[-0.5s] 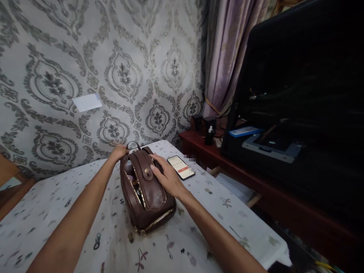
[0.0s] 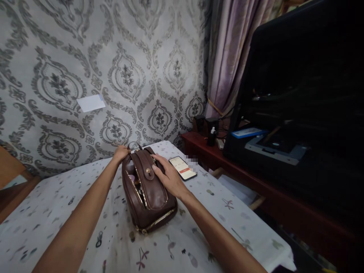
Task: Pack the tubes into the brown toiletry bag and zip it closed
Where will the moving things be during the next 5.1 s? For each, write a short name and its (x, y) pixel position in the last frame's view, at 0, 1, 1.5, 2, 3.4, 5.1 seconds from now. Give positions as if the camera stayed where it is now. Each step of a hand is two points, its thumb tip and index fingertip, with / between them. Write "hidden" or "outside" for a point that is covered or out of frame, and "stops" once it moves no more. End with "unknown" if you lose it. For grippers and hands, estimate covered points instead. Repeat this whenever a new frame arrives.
right hand: (153, 166)/(149, 155) (153, 166)/(151, 155) (148, 171)/(149, 156) (148, 170)/(148, 156) (148, 171)/(148, 156) (149, 174)/(148, 158)

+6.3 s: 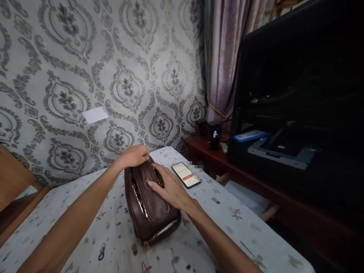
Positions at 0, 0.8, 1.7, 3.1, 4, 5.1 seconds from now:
left hand: (146, 158)/(147, 161) (147, 165)/(147, 163) (136, 168)/(133, 157) (140, 159)/(141, 158) (131, 164)/(132, 170) (153, 163)/(150, 165)
right hand: (149, 181)/(151, 164) (157, 175)/(153, 167) (152, 177)/(153, 167) (150, 187)/(149, 174) (132, 208)/(135, 191) (160, 185)/(152, 178)

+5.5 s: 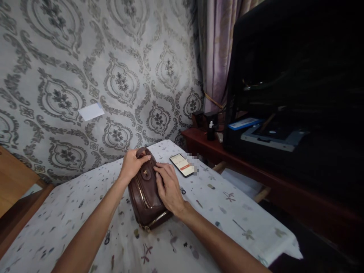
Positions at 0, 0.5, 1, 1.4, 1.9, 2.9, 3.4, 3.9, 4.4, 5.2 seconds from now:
left hand: (151, 156)/(148, 159) (153, 163)/(151, 164) (130, 167)/(132, 164) (128, 168)/(131, 169) (136, 179)/(135, 185) (136, 191)/(139, 195) (145, 210)/(146, 218) (142, 193)/(144, 185) (151, 169)/(153, 171) (162, 214)/(169, 212)
right hand: (159, 174)/(150, 169) (159, 173)/(153, 168) (146, 187)/(140, 182) (147, 186)/(140, 182) (149, 184)/(141, 181) (148, 204)/(155, 175) (160, 191)/(158, 172) (160, 189)/(162, 167) (166, 180)/(161, 167) (166, 179)/(160, 167)

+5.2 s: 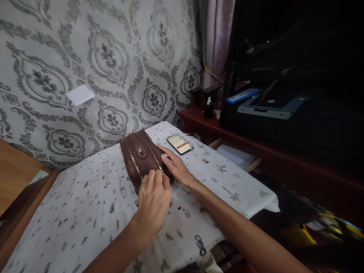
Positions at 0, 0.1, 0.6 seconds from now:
left hand: (158, 185)/(164, 183) (167, 187)/(166, 179) (150, 175)/(125, 157)

